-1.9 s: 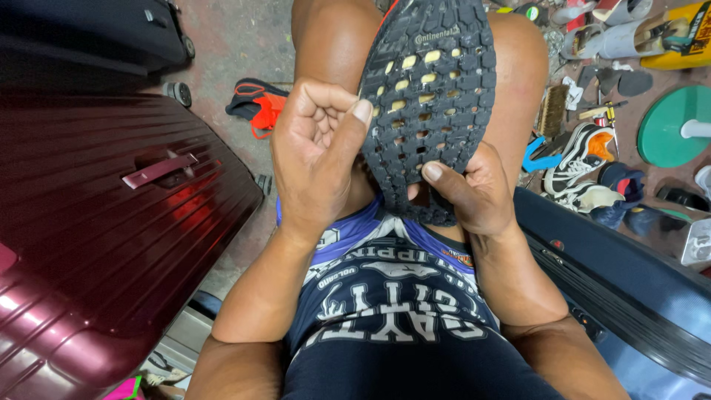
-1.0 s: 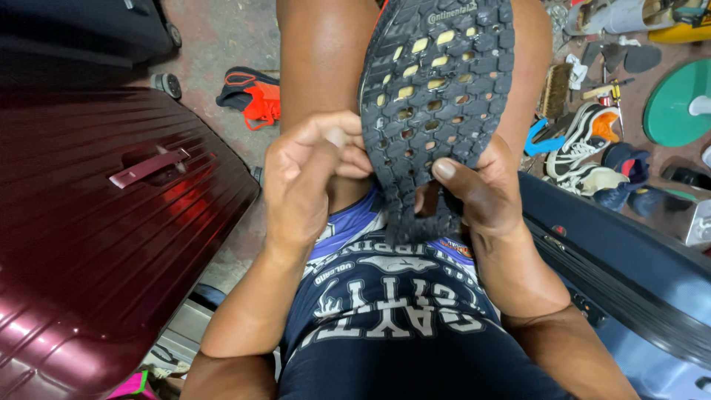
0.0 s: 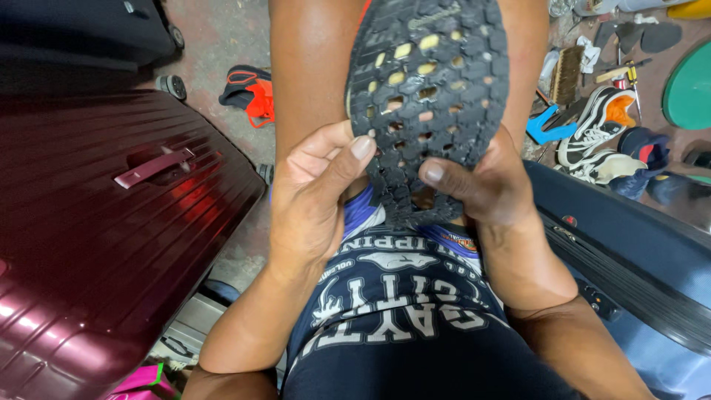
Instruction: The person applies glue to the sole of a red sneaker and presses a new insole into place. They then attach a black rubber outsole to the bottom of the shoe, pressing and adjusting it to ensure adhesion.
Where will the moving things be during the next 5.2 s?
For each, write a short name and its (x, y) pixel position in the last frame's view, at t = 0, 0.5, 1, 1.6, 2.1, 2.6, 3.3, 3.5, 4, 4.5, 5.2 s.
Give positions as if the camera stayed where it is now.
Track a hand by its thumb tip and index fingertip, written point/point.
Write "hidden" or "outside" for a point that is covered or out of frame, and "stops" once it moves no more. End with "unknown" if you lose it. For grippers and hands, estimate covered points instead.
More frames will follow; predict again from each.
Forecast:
black perforated rubber outsole: (425, 100) (428, 110) (421, 107) (419, 99) (411, 102) (418, 102) (408, 107) (408, 101) (417, 103) (412, 111) (412, 109)
red and black sneaker: (411, 53) (414, 66) (409, 66) (410, 62) (398, 67) (408, 67) (395, 68) (394, 66) (404, 64) (398, 73) (396, 74)
left hand: (365, 146)/(381, 128) (378, 159)/(343, 138) (363, 151)/(348, 145) (365, 139)/(356, 128) (358, 146)/(354, 132) (354, 144)/(341, 140) (360, 152)/(356, 138) (355, 149)/(348, 142) (360, 150)/(351, 141) (358, 163)/(353, 148) (364, 157)/(351, 146)
right hand: (419, 162)/(416, 124) (422, 174)/(405, 142) (407, 168)/(399, 139) (401, 159)/(388, 128) (403, 159)/(391, 127) (405, 163)/(391, 134) (402, 169)/(389, 127) (403, 168)/(389, 129) (411, 168)/(395, 131) (404, 171)/(390, 123) (402, 173)/(387, 139)

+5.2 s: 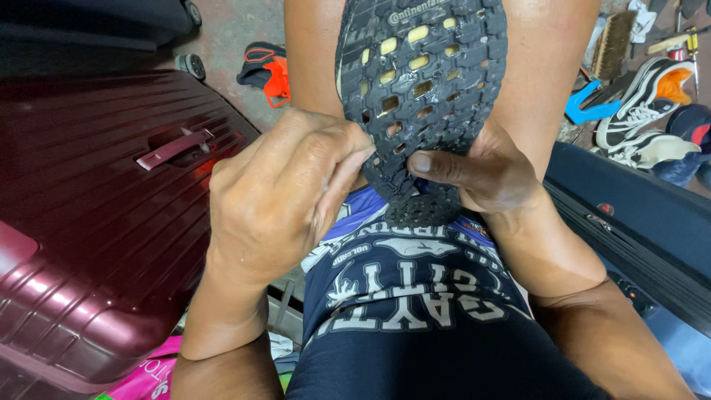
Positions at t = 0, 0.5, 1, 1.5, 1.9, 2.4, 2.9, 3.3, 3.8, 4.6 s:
black perforated rubber outsole: (422, 91) (422, 98) (423, 93) (426, 93) (429, 93) (422, 96) (422, 90) (436, 83) (439, 79) (434, 83)
red and black sneaker: (404, 53) (407, 59) (408, 53) (412, 54) (416, 56) (407, 60) (410, 51) (423, 45) (439, 13) (435, 20)
left hand: (369, 144)/(353, 133) (361, 151)/(356, 135) (363, 128)/(347, 128) (364, 130)/(345, 127) (360, 142)/(343, 141) (354, 140)/(345, 137) (363, 119)/(345, 120) (347, 120)/(313, 84) (350, 98)/(346, 72) (360, 75)/(332, 47)
right hand: (413, 160)/(398, 124) (410, 166)/(396, 120) (412, 166)/(392, 123) (410, 167)/(394, 129) (414, 167)/(397, 134) (400, 161)/(385, 136) (406, 155)/(391, 132) (415, 156)/(401, 130) (464, 108)/(433, 91) (449, 108)/(444, 57)

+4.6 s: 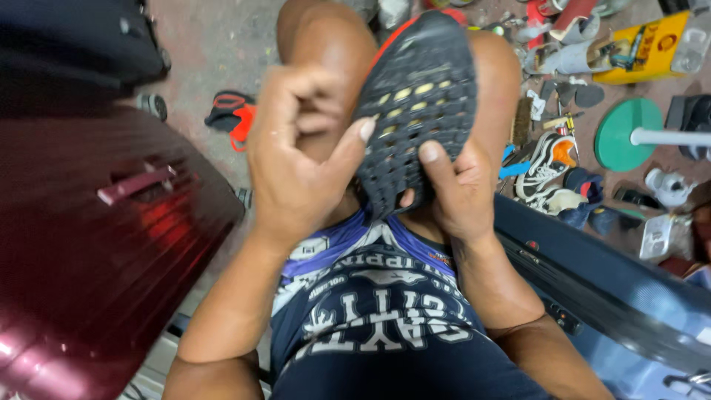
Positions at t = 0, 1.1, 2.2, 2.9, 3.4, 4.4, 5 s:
black perforated rubber outsole: (416, 124) (355, 139) (419, 124) (470, 149) (451, 152) (416, 126) (413, 124)
red and black sneaker: (418, 76) (385, 90) (407, 75) (429, 124) (440, 136) (416, 132) (414, 129)
left hand: (365, 114)/(343, 89) (318, 85)/(300, 74) (290, 103)/(285, 92) (404, 209)/(386, 174) (425, 171)/(410, 159) (392, 129)/(384, 120) (389, 123)/(381, 114)
right hand: (429, 145)/(423, 105) (394, 126)/(389, 85) (490, 148)/(497, 106) (535, 99)/(549, 86) (456, 135)/(474, 99) (441, 161)/(458, 156) (437, 148)/(462, 131)

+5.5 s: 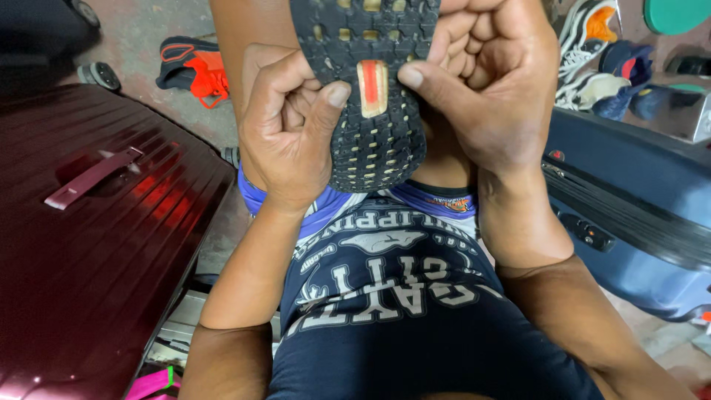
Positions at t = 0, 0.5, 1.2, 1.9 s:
black perforated rubber outsole: (371, 78) (367, 83) (376, 98) (385, 81)
red and black sneaker: (372, 87) (370, 91) (376, 106) (360, 109)
left hand: (342, 89)/(325, 68) (342, 94)/(324, 71) (335, 103)/(323, 75) (328, 39)/(317, 8)
right hand: (407, 64)/(438, 21) (396, 56)/(419, 21) (411, 27)/(440, 27) (443, 31)/(450, 47)

